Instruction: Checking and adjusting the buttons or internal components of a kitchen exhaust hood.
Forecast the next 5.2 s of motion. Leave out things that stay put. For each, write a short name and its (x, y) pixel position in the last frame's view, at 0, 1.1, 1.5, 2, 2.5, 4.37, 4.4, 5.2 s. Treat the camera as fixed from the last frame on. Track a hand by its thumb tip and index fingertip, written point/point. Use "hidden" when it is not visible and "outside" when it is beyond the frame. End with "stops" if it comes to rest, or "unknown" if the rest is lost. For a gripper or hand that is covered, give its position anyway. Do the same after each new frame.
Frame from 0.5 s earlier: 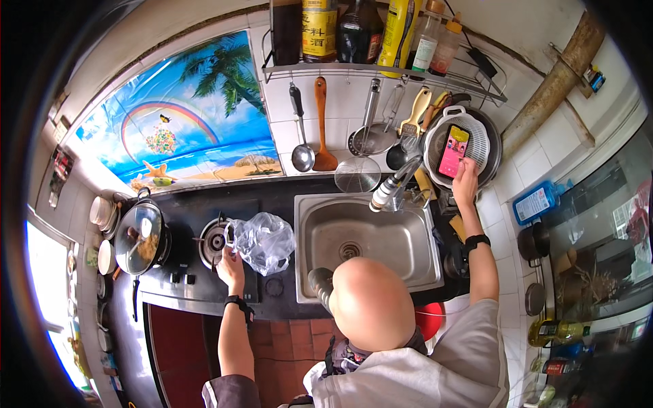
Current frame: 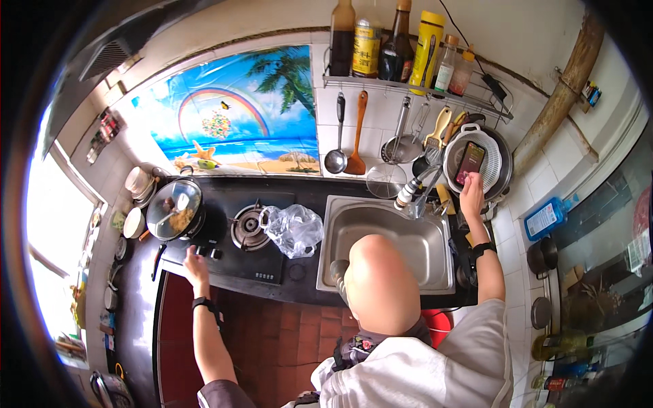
small flat gray metal piece: hidden (193, 29) (190, 28) (179, 21) (156, 28) hidden hidden hidden
right hand: (469, 178)/(471, 176) (194, 31)/(199, 22) (194, 25)/(206, 14) (187, 16)/(197, 10) (167, 20)/(180, 18) (239, 41)/(220, 46) (242, 31)/(222, 35) (245, 32)/(219, 37)

